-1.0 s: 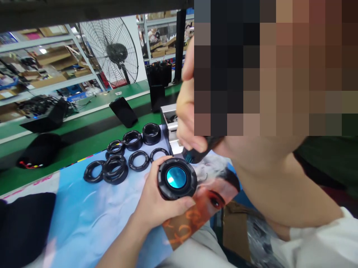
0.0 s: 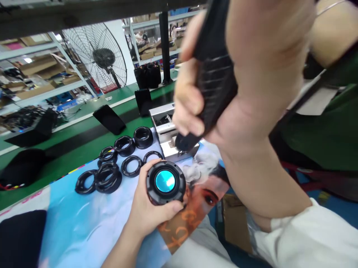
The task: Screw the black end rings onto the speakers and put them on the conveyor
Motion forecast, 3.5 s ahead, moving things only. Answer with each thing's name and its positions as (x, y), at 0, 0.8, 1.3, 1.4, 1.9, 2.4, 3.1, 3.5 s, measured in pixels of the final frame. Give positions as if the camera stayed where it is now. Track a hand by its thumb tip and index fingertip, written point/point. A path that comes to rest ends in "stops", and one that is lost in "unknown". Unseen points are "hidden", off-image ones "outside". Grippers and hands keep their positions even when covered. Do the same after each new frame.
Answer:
black electric screwdriver: (213, 78) (191, 92) (184, 98) (186, 94) (188, 101) (150, 110) (181, 103) (191, 101)
left hand: (183, 200)/(160, 161) (188, 205)/(162, 163) (188, 207)/(162, 164) (187, 207)/(162, 164) (187, 207)/(162, 163) (188, 210)/(164, 168) (185, 207)/(156, 160) (185, 205)/(159, 162)

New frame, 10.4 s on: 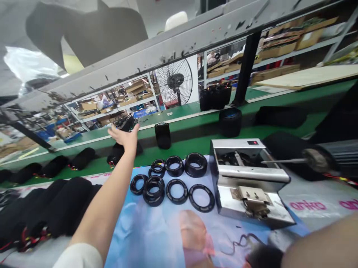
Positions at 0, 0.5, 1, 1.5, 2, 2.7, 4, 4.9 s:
black electric screwdriver: hidden hidden (248, 160) (198, 199) (197, 195) hidden (187, 222) hidden
black cylindrical speaker with blue end: (134, 145) (124, 139) (158, 227) (163, 241) (163, 242) (172, 235) (175, 235) (186, 235)
black plastic end ring: (201, 197) (201, 197) (201, 197) hidden hidden hidden (160, 240) (185, 239)
left hand: (141, 124)/(130, 118) (130, 131)/(120, 129) outside/(149, 202) outside/(153, 213) outside/(154, 217) outside/(163, 203) outside/(166, 198) outside/(186, 207)

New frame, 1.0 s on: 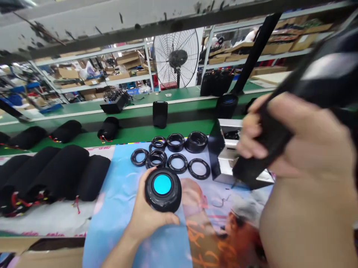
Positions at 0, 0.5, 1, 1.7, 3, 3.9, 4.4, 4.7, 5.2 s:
black electric screwdriver: (288, 115) (195, 169) (195, 166) hidden (201, 179) outside (333, 124) outside outside
black cylindrical speaker with blue end: (163, 189) (169, 199) (171, 198) (177, 194) (180, 194) (190, 193) (210, 192) (212, 193) (213, 194)
black plastic end ring: (199, 168) hidden hidden hidden (175, 194) (197, 192) (226, 191) stops
left hand: (184, 226)/(155, 169) (183, 236)/(164, 176) (182, 234)/(166, 179) (187, 234)/(172, 169) (189, 248)/(174, 165) (212, 213)/(194, 170) (246, 221)/(216, 170) stops
right hand: (260, 99)/(257, 112) (193, 179)/(196, 161) (193, 176)/(199, 168) unknown

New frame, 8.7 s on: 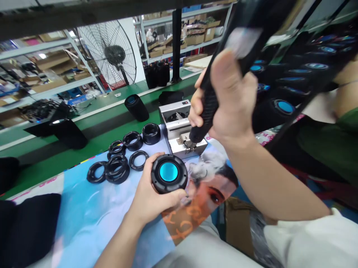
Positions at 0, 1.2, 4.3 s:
black electric screwdriver: (229, 63) (218, 74) (147, 76)
black cylindrical speaker with blue end: (69, 133) (69, 133) (34, 213)
left hand: (187, 190)/(163, 156) (187, 190)/(165, 156) (107, 215)/(75, 179)
right hand: (227, 30)/(205, 86) (207, 31)/(195, 90) (107, 95)/(122, 87)

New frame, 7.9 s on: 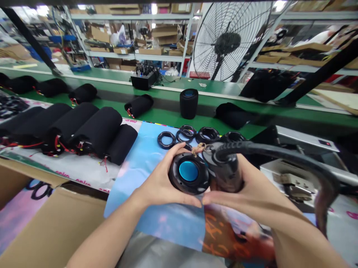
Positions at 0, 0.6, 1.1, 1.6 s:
black electric screwdriver: (225, 168) (206, 168) (212, 160) (223, 159)
left hand: (206, 211)/(187, 141) (209, 201)/(183, 142) (212, 211)/(179, 143) (214, 214)/(183, 147)
right hand: (196, 192)/(206, 167) (196, 186)/(190, 154) (201, 188)/(190, 150) (199, 194)/(194, 153)

